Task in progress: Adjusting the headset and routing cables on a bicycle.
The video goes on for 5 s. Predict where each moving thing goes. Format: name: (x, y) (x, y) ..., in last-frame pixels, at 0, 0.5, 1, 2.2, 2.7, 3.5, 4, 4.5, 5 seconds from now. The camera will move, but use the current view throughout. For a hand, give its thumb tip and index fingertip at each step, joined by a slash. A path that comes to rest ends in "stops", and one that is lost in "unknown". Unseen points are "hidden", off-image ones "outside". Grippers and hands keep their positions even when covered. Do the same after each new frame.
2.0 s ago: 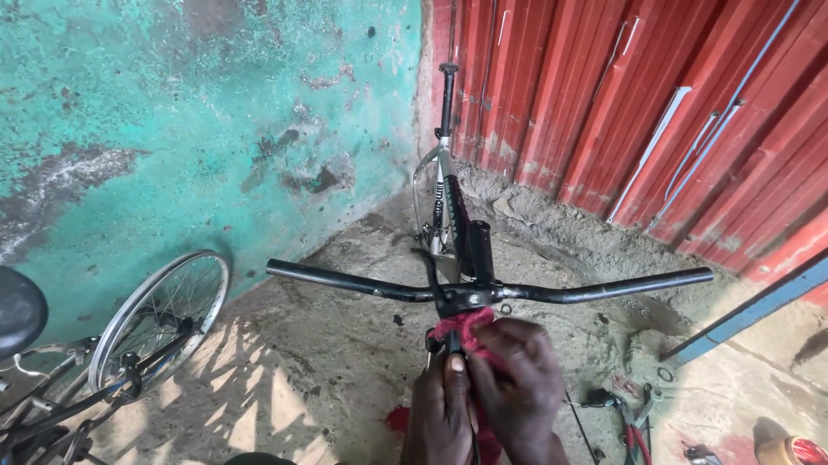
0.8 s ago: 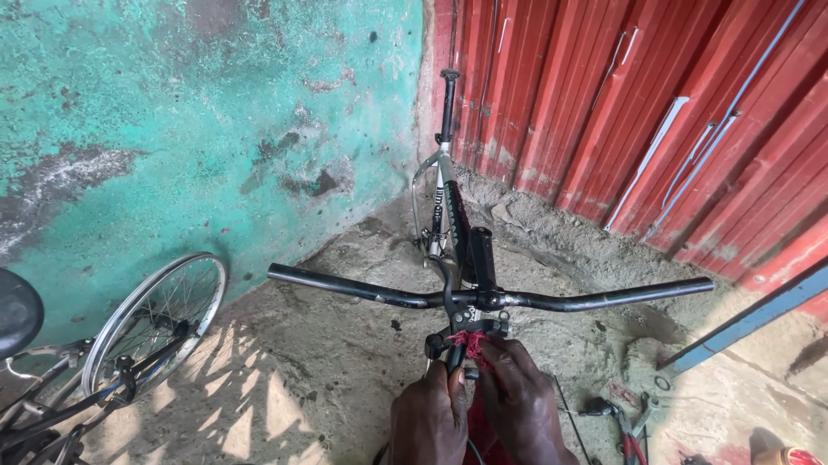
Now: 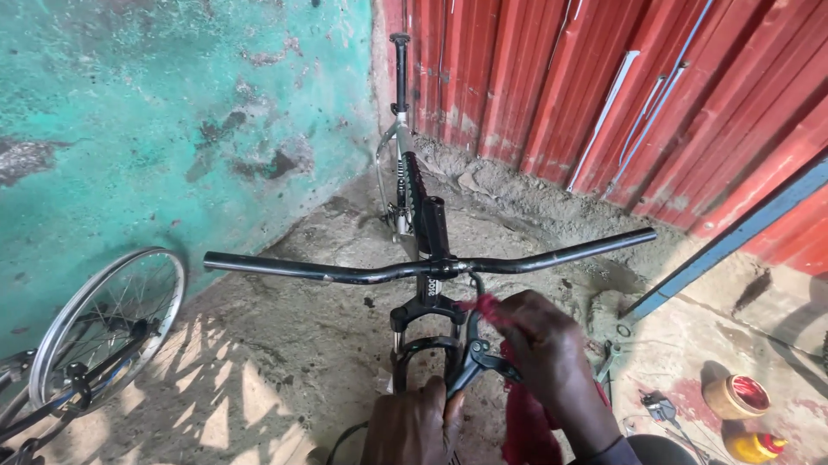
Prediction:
black brake assembly (lever, hose and caliper): (476, 353) (462, 374) (457, 365) (424, 309) (427, 312) (431, 312) (447, 328) (399, 300) (209, 281)
red rag: (524, 407) (477, 400) (497, 415) (453, 370) (460, 370) (481, 365) (489, 392) (454, 398) (443, 431)
left hand: (461, 396)/(439, 406) (456, 400)/(431, 409) (445, 398)/(425, 397) (421, 340)/(430, 366) (431, 346)/(443, 379) (427, 350)/(442, 375) (422, 357)/(427, 369) (399, 336)/(404, 350) (274, 299)/(286, 316)
right hand: (499, 325)/(487, 321) (470, 356)/(459, 353) (474, 345)/(455, 346) (455, 336)/(457, 326) (457, 329)/(453, 325) (499, 315)/(487, 293) (471, 365)/(464, 352) (454, 348)/(432, 342) (426, 398)/(443, 418)

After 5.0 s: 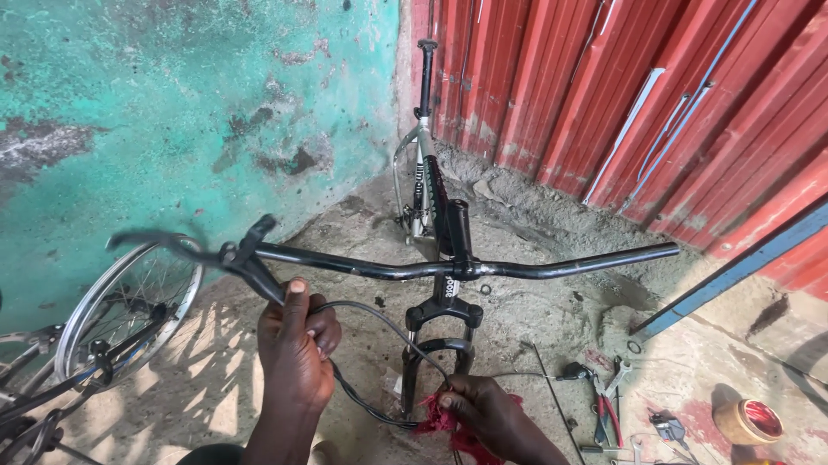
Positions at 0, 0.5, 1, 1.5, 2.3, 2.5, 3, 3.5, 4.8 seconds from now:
black brake assembly (lever, hose and caliper): (246, 265) (362, 276) (389, 290) (354, 268) (364, 331) (354, 346) (430, 398) (443, 375) (439, 398)
red rag: (455, 429) (478, 405) (443, 371) (402, 459) outside outside (457, 462) outside (502, 452)
left hand: (305, 287)/(314, 304) (384, 314)/(412, 338) (402, 318)/(430, 322) (353, 298)/(365, 322) (329, 416)/(346, 464) (324, 434)/(350, 464) (372, 409)/(378, 412) (374, 367)/(417, 335) (463, 376)/(465, 366)
right hand: (440, 396)/(456, 416) (505, 344)/(511, 343) (427, 403)/(434, 375) (422, 445)/(419, 433) (397, 439)/(385, 462) outside (469, 430)/(459, 443) (458, 423)/(440, 424) (522, 358)/(511, 373)

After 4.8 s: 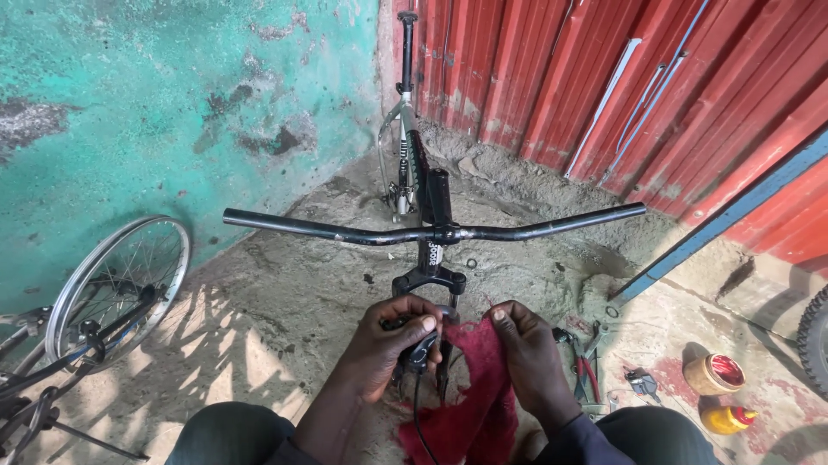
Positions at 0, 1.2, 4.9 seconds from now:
black brake assembly (lever, hose and caliper): (417, 346) (395, 310) (399, 313)
red rag: (476, 394) (432, 330) (429, 339)
left hand: (438, 325)/(441, 318) (376, 257)/(404, 274) (362, 272)/(393, 295)
right hand: (494, 311)/(485, 325) (415, 384)/(412, 390) (429, 349)/(424, 331)

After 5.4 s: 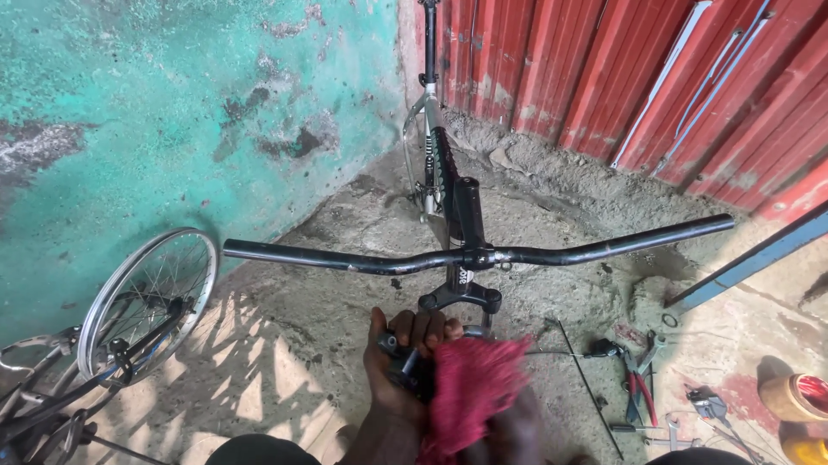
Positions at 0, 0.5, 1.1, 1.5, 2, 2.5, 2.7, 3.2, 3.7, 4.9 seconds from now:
black brake assembly (lever, hose and caliper): (409, 364) (410, 363) (439, 375) (441, 360) (431, 367) (422, 363) (427, 358) (426, 329) (418, 336) (425, 319)
red rag: hidden hidden (469, 378) (461, 375) (456, 382) (447, 391) (453, 384) (452, 382) (481, 365) (463, 357)
left hand: (375, 309)/(403, 350) (356, 309)/(411, 353) (416, 342)/(428, 373) (419, 344)/(438, 334) (387, 316)/(426, 333) (370, 305)/(416, 347) (376, 307)/(421, 341) (384, 311)/(421, 324) (393, 312)/(435, 306) (432, 317)/(431, 301)

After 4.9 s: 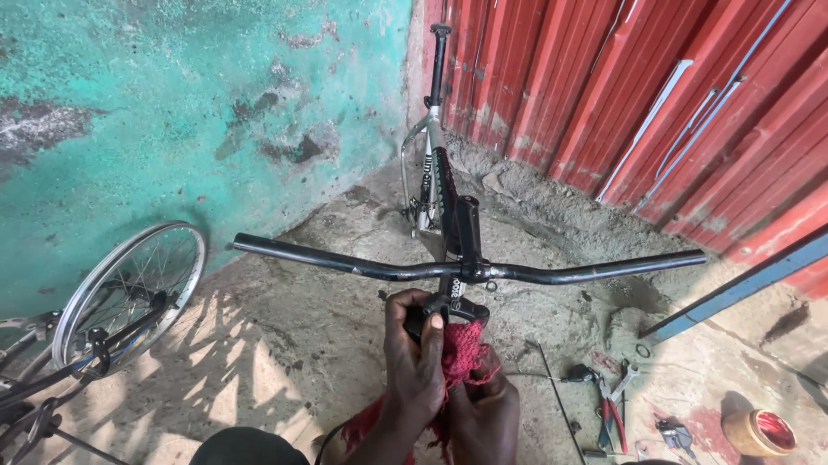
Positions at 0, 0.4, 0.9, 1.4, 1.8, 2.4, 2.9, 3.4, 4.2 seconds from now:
black brake assembly (lever, hose and caliper): (427, 320) (435, 340) (431, 330) (452, 346) (451, 347) (456, 347) (446, 340) (447, 342) (431, 333)
red rag: (458, 362) (473, 357) (476, 370) (475, 384) (469, 382) (472, 392) (464, 388) (465, 378) (463, 370)
left hand: (435, 319)/(433, 305) (452, 341)/(441, 314) (424, 315)/(426, 300) (446, 326)/(451, 318) (444, 327)/(442, 328) (451, 329)/(448, 329) (435, 317)/(438, 321) (434, 319)/(441, 323) (420, 315)/(415, 311)
right hand: (444, 371)/(443, 354) (463, 365)/(455, 366) (478, 340)/(466, 344) (470, 344)/(459, 340) (469, 350)/(455, 357) (477, 357)/(455, 336) (472, 357)/(454, 346) (465, 355)/(461, 359) (490, 365)/(484, 349)

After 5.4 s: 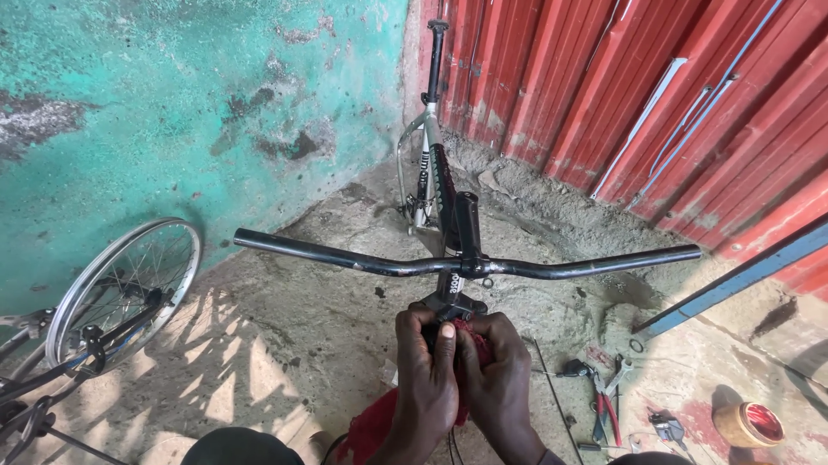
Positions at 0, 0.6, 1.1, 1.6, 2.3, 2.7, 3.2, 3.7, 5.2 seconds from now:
black brake assembly (lever, hose and caliper): (440, 331) (442, 331) (446, 334) (440, 337) (438, 334) (439, 334) (460, 357) (452, 345) (441, 351)
red rag: (463, 375) (448, 396) (469, 386) (459, 377) (455, 383) (452, 386) (468, 409) (455, 408) (452, 400)
left hand: (443, 324)/(441, 319) (432, 318)/(429, 315) (439, 315)/(440, 313) (444, 329)/(443, 330) (440, 329)/(438, 330) (443, 331)/(440, 333) (448, 333)/(447, 330) (439, 318)/(444, 317) (427, 319)/(438, 331)
right hand: (461, 332)/(462, 336) (454, 346)/(446, 331) (480, 336)/(469, 347) (454, 350)/(454, 342) (455, 343)/(451, 345) (451, 357)/(450, 341) (474, 331)/(461, 343) (462, 351)/(455, 349) (462, 354)/(453, 348)

